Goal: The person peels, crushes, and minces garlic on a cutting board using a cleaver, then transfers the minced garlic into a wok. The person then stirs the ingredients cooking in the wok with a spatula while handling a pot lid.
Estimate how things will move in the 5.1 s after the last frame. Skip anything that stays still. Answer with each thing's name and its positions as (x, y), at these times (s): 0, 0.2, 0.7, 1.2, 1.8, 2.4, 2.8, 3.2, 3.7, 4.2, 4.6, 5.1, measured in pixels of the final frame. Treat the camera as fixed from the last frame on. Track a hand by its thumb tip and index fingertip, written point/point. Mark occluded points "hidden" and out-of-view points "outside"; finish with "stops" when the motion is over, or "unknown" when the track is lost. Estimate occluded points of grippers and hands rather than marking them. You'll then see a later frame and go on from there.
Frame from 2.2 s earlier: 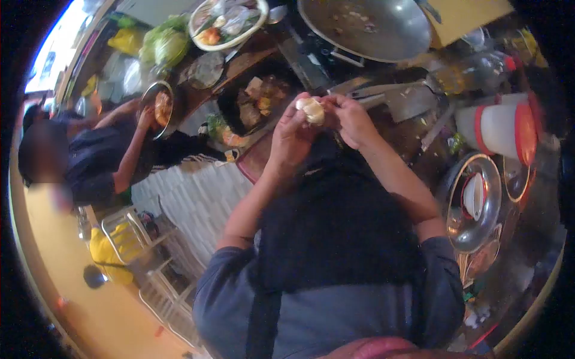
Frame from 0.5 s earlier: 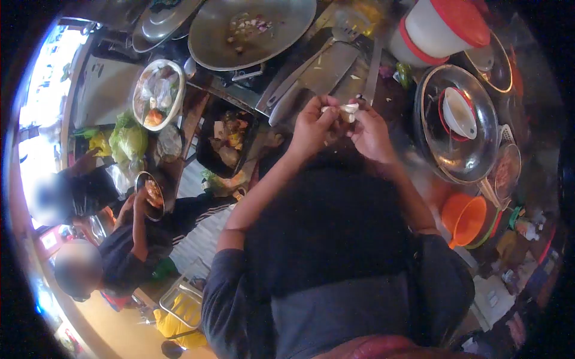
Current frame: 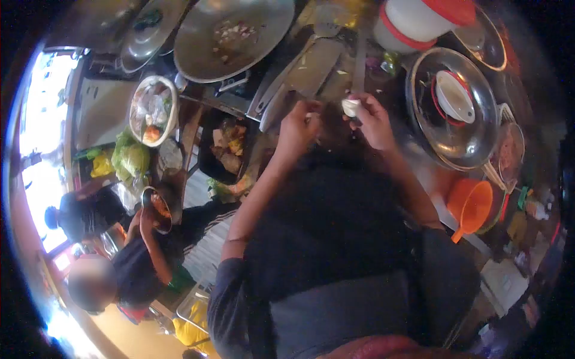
steel cleaver: (307, 72) (307, 72) (307, 72) (307, 72) (307, 72) (307, 72) (307, 72) (309, 70) (238, 114) (265, 128) (283, 116) (286, 104)
slotted metal spatula: (308, 44) (308, 44) (308, 44) (308, 44) (308, 44) (311, 41) (350, 67) stops
garlic bulb piece: (350, 107) (353, 104) (349, 107) (365, 102) (350, 119) (366, 124) (389, 117) (315, 109) (287, 114) (324, 109) (348, 106) (363, 94)
left hand: (315, 115)/(316, 106) (321, 121)/(321, 106) (337, 99)/(335, 95) (361, 95)/(358, 97) (342, 87)/(341, 75) (280, 86)/(274, 69) (344, 120)/(345, 100) (283, 104)/(276, 86) (236, 157)/(225, 148) (259, 176)/(261, 151) (272, 159)/(278, 136) (270, 156)/(280, 133)
right hand: (354, 105)/(349, 97) (353, 108)/(352, 94) (347, 110)/(347, 99) (370, 105)/(371, 94) (350, 117)/(350, 109) (362, 120)/(368, 116) (386, 117)/(387, 104) (321, 113)/(319, 94) (298, 120)/(292, 107) (326, 110)/(327, 100) (346, 107)/(352, 96) (362, 94)/(371, 84)

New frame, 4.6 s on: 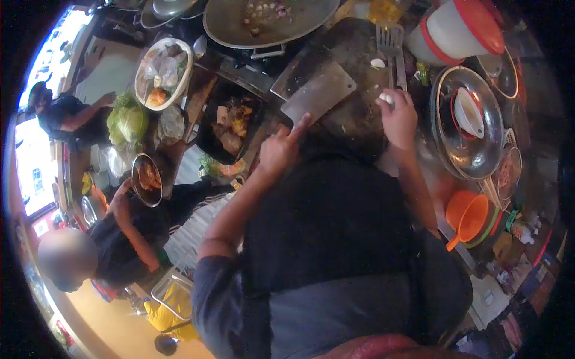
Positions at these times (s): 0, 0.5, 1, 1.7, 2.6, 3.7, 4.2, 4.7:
steel cleaver: (315, 96) (320, 85) (324, 73) (321, 95) (271, 86) (320, 69) (315, 55) (322, 70)
garlic bulb piece: (386, 98) (416, 86) (425, 83) (433, 84) (332, 84) hidden (352, 84) (352, 84)
left hand: (295, 137)/(310, 113) (294, 134)/(312, 111) (294, 124)/(302, 101) (296, 139)/(315, 109) (279, 138)/(267, 102) (300, 126)/(312, 97) (302, 116)/(307, 87) (300, 124)/(317, 96)
right hand: (379, 100)/(386, 91) (400, 90)/(409, 83) (403, 89)/(412, 82) (405, 87)/(415, 80) (320, 92)/(323, 79) (390, 84)/(392, 79) (397, 81)/(400, 77) (401, 78)/(403, 74)

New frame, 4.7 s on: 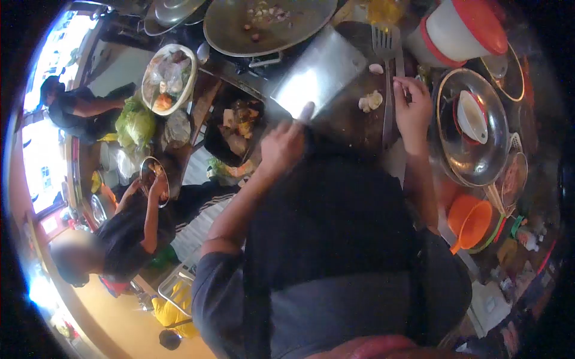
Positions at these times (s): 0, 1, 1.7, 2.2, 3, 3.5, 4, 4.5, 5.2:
steel cleaver: (317, 77) (301, 82) (243, 93) (305, 71) (307, 96) (312, 100) (319, 100) (334, 53) (316, 83)
garlic bulb piece: (327, 100) (327, 100) (327, 100) (327, 100) (327, 100) (327, 100) (327, 100) (340, 111) (348, 117)
garlic clove: (370, 101) (370, 101) (370, 101) (370, 101) (370, 101) (370, 101) (368, 107) (357, 111) (348, 92)
garlic clove: (376, 68) (372, 68) hidden hidden hidden hidden hidden (316, 86) hidden
left hand: (296, 132)/(310, 104) (284, 140)/(290, 101) (268, 155)/(253, 118) (295, 133)/(299, 106) (288, 144)/(302, 113) (294, 144)/(307, 117) (294, 145)/(310, 116) (308, 84)/(324, 69) (296, 100)/(295, 80)
right hand: (397, 83)/(398, 79) (377, 72)/(375, 66) (308, 94)/(313, 86) (387, 73)/(384, 63) (401, 83)/(398, 74) (390, 94)/(387, 80) (370, 114)/(371, 94) (350, 115)/(353, 95) (353, 98)/(353, 88)

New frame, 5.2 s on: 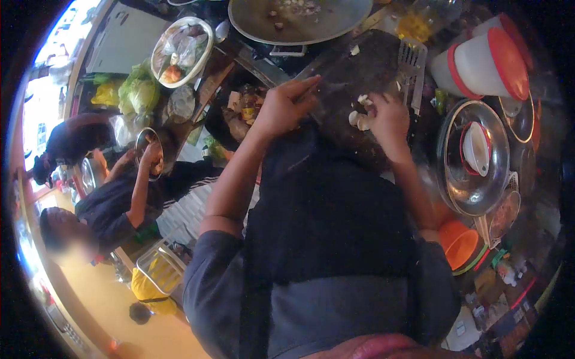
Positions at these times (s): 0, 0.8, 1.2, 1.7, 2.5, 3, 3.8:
steel cleaver: (338, 86) (346, 63) (343, 66) stops
garlic clove: (365, 101) (355, 121) (355, 121) hidden hidden hidden hidden
left hand: (315, 100)/(318, 79) (334, 93)/(334, 86) (348, 95)/(343, 87) (351, 107)/(352, 96) (351, 106)/(347, 90) (343, 99)/(341, 91) (349, 106)/(347, 99)
right hand: (369, 108)/(371, 97) (389, 53)/(386, 47) (355, 83)/(353, 75) (361, 94)/(361, 86) (363, 100)/(365, 93) (354, 99)/(352, 88) (356, 101)/(356, 93)

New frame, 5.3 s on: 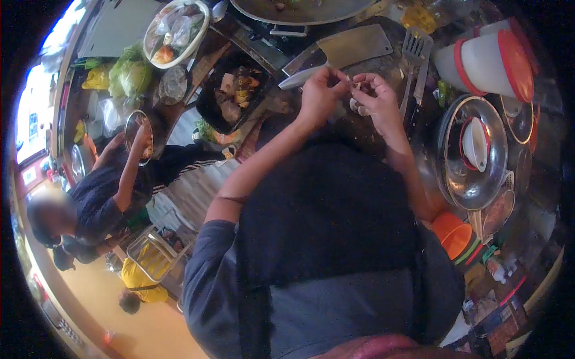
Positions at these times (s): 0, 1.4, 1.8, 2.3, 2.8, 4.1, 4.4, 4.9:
garlic clove: hidden hidden hidden hidden (370, 104) (362, 87) (359, 81) (367, 86)
left hand: (346, 82)/(342, 80) (322, 71)/(318, 66) (207, 88)/(207, 90) (202, 88)/(198, 91) (370, 99)/(366, 89) (357, 87)/(360, 84) (351, 85)/(350, 82) (213, 88)/(208, 79)
right hand: (355, 91)/(355, 80) (357, 86)/(354, 77) (369, 90)/(362, 77) (359, 102)/(359, 96) (377, 99)/(372, 85) (368, 86)/(369, 83) (367, 83)/(366, 77) (362, 115)/(364, 110)

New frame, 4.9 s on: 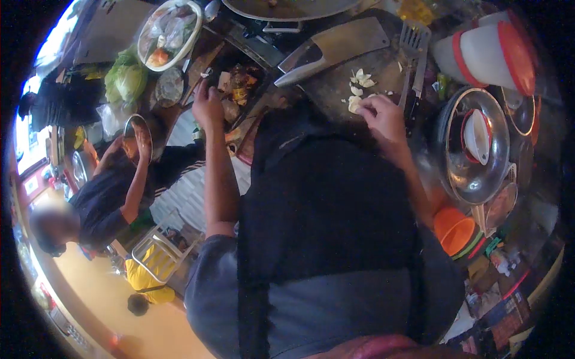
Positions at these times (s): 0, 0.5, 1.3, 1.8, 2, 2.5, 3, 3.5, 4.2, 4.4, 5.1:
garlic bulb piece: (356, 105) (363, 102) (361, 95) (370, 101) (379, 100) (380, 101) (379, 103) (371, 105) (377, 96) stops
left hand: (208, 89)/(203, 80) (361, 99)/(359, 90) (359, 99)/(354, 84) (352, 97)/(351, 88) (353, 101)/(353, 88) (356, 100)/(355, 90) (250, 78)/(250, 72) (337, 100)/(336, 88) (368, 100)/(364, 93) (366, 98)/(364, 95) (365, 101)/(366, 90)
right hand: (360, 111)/(362, 105) (368, 109)/(372, 103) (373, 96)/(372, 92) (371, 100)/(370, 99) (387, 94)/(381, 92) (396, 92)/(391, 90) (387, 106)/(389, 94) (380, 105)/(381, 99) (376, 97)/(380, 91) (374, 101)/(377, 95) (376, 97)/(380, 93)

